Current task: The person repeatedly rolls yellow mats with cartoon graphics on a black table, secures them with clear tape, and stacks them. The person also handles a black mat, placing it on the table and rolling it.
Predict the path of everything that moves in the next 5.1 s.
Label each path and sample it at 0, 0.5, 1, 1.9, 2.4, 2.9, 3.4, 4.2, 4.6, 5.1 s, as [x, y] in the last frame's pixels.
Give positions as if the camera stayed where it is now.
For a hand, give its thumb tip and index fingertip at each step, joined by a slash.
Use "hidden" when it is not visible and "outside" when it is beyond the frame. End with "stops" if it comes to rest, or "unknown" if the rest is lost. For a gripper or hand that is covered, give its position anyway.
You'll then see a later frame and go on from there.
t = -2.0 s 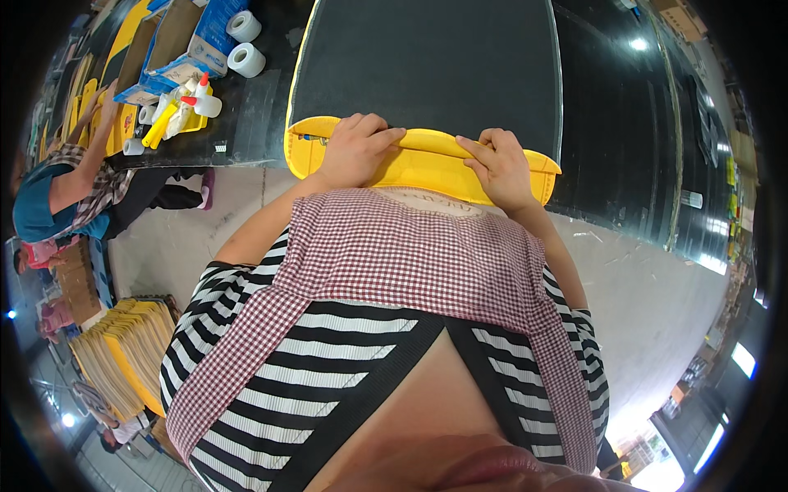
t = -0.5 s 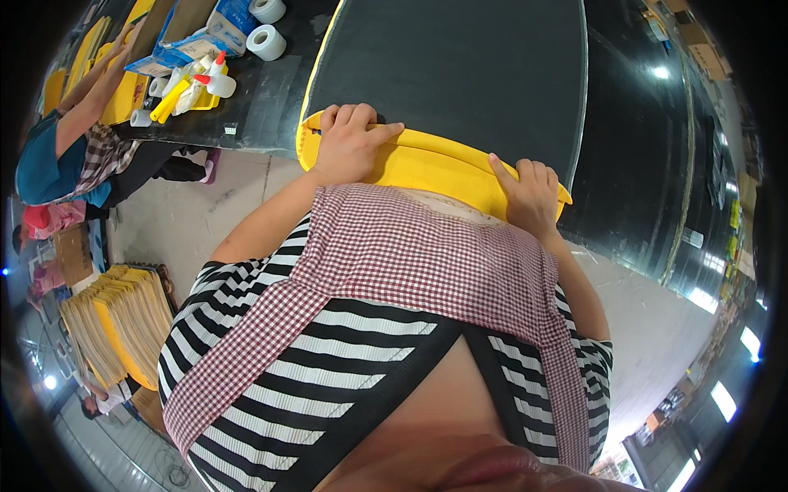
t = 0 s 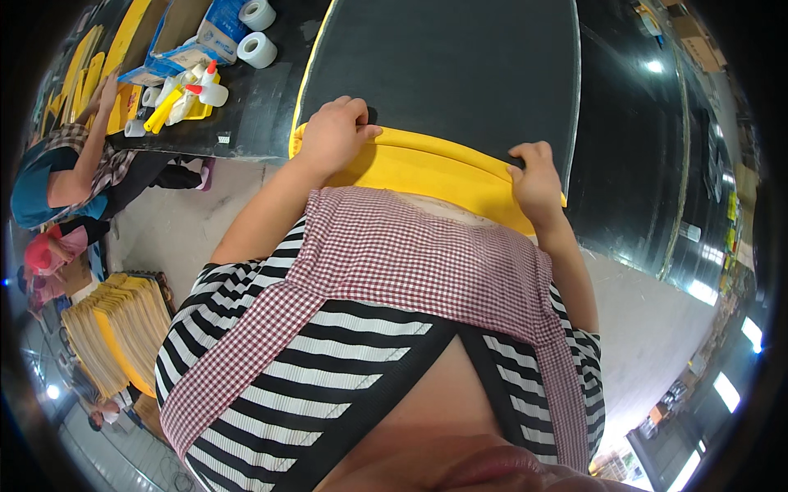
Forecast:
yellow cartoon mat with black backing: [437, 80] [437, 72] [443, 67] [449, 82] [455, 69] [460, 25] [454, 14] [439, 87] [453, 58] [462, 23]
left hand: [377, 130]/[361, 126] [373, 133]/[357, 127] [362, 127]/[343, 116] [348, 127]/[350, 119] [360, 149]/[368, 110] [418, 30]/outside [436, 64]/[426, 30] [419, 153]/[417, 126] [453, 65]/[458, 41] [463, 53]/[473, 24]
right hand: [514, 163]/[513, 159] [515, 177]/[518, 173] [528, 184]/[522, 175] [538, 179]/[533, 165] [503, 192]/[521, 159] [528, 57]/[534, 52] [509, 87]/[532, 58] [498, 181]/[508, 149] [491, 123]/[490, 92] [496, 36]/[507, 32]

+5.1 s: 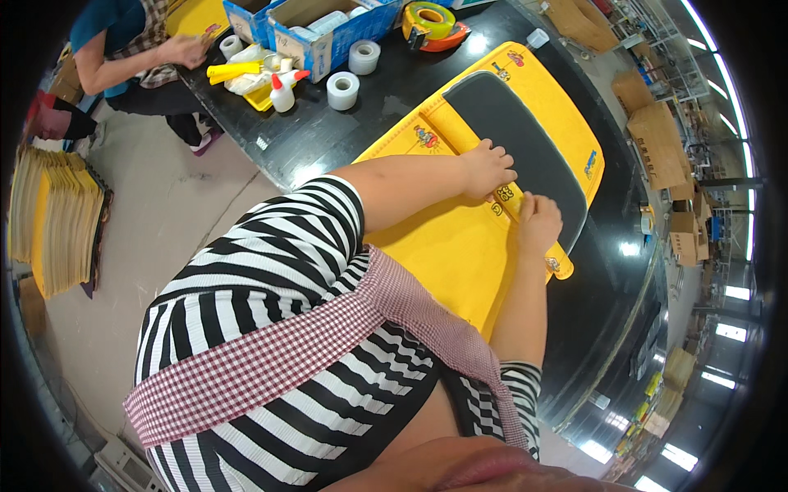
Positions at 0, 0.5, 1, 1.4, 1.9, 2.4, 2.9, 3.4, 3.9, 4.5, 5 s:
yellow cartoon mat with black backing: [505, 172] [481, 215] [475, 208] [476, 212] [472, 232] [465, 238] [462, 238] [473, 236] [488, 219] [433, 266] [439, 258]
left hand: [491, 196]/[513, 177] [454, 239]/[472, 217] [469, 250]/[477, 238] [419, 147]/[421, 138] [397, 148]/[397, 125] [387, 152]/[394, 133] [390, 160]/[396, 141] [411, 149]/[411, 132] [453, 210]/[483, 181] [397, 266]/[425, 234] [415, 257]/[423, 232]
right hand: [522, 197]/[532, 197] [476, 257]/[497, 235] [507, 231]/[521, 216] [537, 262]/[539, 268] [533, 315]/[541, 305] [529, 315]/[538, 306] [532, 325]/[523, 320] [541, 310]/[550, 304] [487, 251]/[521, 236] [445, 303]/[475, 289] [451, 282]/[476, 271]

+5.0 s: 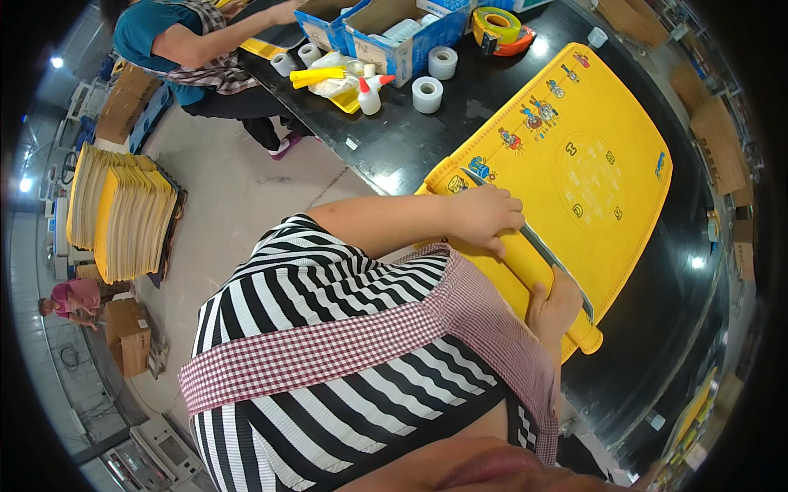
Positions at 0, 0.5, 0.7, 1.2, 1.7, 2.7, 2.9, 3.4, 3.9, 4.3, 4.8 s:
yellow cartoon mat with black backing: [522, 256] [513, 249] [514, 248] [529, 258] [527, 261] [526, 268] [521, 266] [512, 266] [510, 272] [515, 258] [542, 226]
roll of clear tape: [427, 95] [427, 95] [429, 89] [572, 204] [584, 280] [507, 304] [501, 303] [489, 311] [489, 312] [515, 286] [558, 252]
left hand: [499, 254]/[507, 230] [474, 134]/[474, 129] [438, 104]/[417, 68] [550, 213]/[583, 204] [552, 297]/[572, 304] [558, 242]/[556, 236] [556, 240]/[556, 233] [547, 243]/[547, 235] [532, 262]/[533, 265] [524, 238]/[538, 234] [521, 233]/[546, 207]
right hand: [533, 280]/[556, 270] [528, 278]/[554, 266] [529, 278]/[555, 266] [557, 275]/[564, 256] [581, 272]/[584, 261] [524, 286]/[585, 271] [515, 285]/[573, 259] [500, 298]/[541, 264] [499, 297]/[544, 267] [519, 275]/[553, 241] [544, 251]/[558, 232]

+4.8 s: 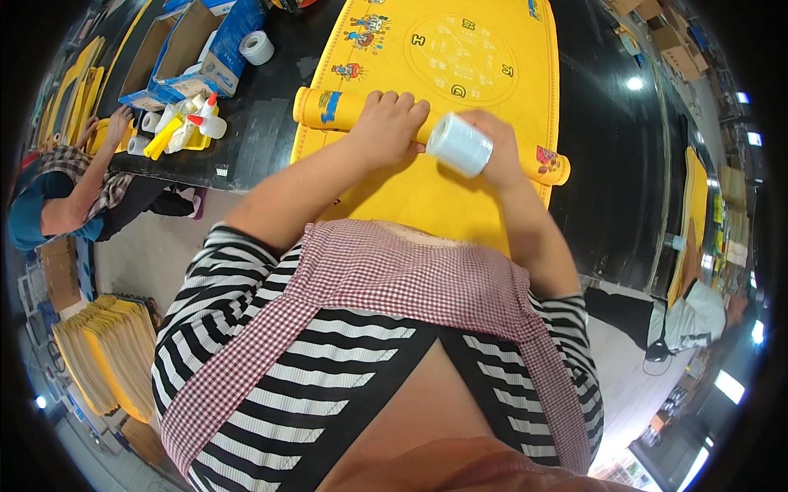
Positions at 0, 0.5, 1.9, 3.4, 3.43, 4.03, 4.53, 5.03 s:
yellow cartoon mat with black backing: [430, 129] [443, 90] [465, 54] [469, 72] [474, 74] [614, 181] [607, 186] [609, 204]
roll of clear tape: [459, 144] [464, 73] [469, 83] [459, 155] [470, 144] [596, 211] [578, 212] [580, 222]
yellow cartoon mat with black backing: [443, 98] [443, 98] [443, 98] [443, 98] [443, 98] [443, 98] [470, 109] [454, 115]
left hand: [416, 148]/[425, 109] [433, 105]/[440, 70] [443, 64]/[450, 42] [446, 88]/[451, 60] [448, 92]/[455, 64] [382, 137]/[395, 109] [340, 224]/[352, 211] [352, 194]/[348, 189]
right hand: [445, 152]/[447, 125] [457, 76]/[456, 69] [452, 91]/[462, 58] [451, 155]/[451, 132] [464, 149]/[465, 127] [596, 205]/[600, 195] [588, 214]/[587, 203] [546, 211]/[552, 192]

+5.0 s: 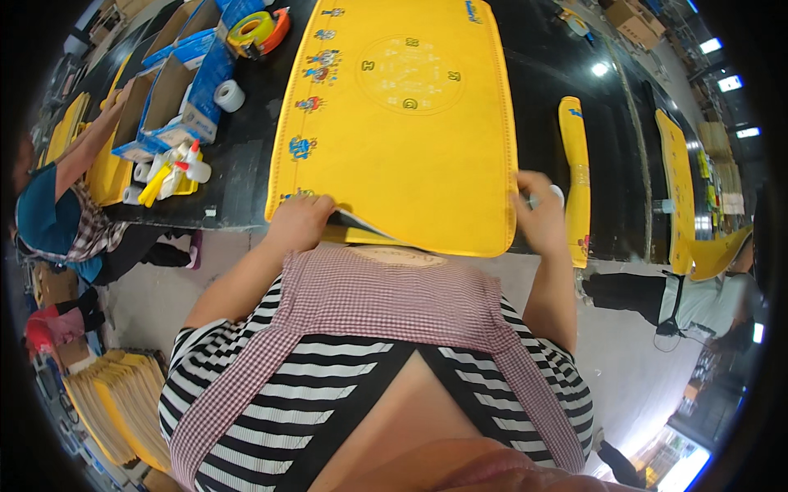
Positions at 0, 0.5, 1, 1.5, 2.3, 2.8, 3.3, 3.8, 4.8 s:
yellow cartoon mat with black backing: [400, 123] [403, 115] [411, 117] [410, 115] [429, 96] [451, 91] [430, 14] outside [427, 96]
left hand: [328, 216]/[325, 212] [320, 210]/[320, 201] [286, 190]/[277, 167] [288, 86]/[297, 87] [466, 88]/[472, 89] [307, 22]/[353, 23] unknown
right hand: [515, 199]/[518, 179] [467, 243]/[462, 225] [426, 246]/[422, 218] [430, 224]/[424, 199] [409, 203]/[407, 179] [418, 229]/[429, 201] [410, 259]/[400, 226] [392, 241]/[385, 223] [549, 190]/[536, 185]

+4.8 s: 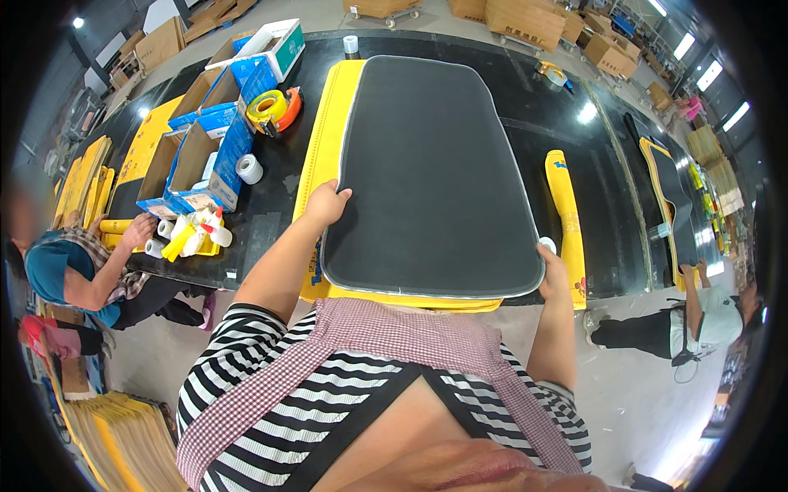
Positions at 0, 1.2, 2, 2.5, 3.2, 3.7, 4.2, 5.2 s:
yellow cartoon mat with black backing: [425, 170] [399, 173] [409, 166] [406, 177] [406, 172] [401, 191] [398, 202] [393, 203]
left hand: [349, 191]/[336, 186] [311, 286]/[317, 278] [368, 247]/[369, 220] [365, 266]/[367, 244] [364, 278]/[367, 264] [368, 273]/[372, 261] [369, 264]/[371, 263] [343, 260]/[349, 253]
right hand: [541, 242]/[529, 240] [490, 279]/[483, 272] [441, 244]/[442, 218] [438, 270]/[431, 251] [434, 285]/[426, 265] [433, 277]/[426, 267] [432, 268]/[429, 267] [457, 280]/[442, 268]

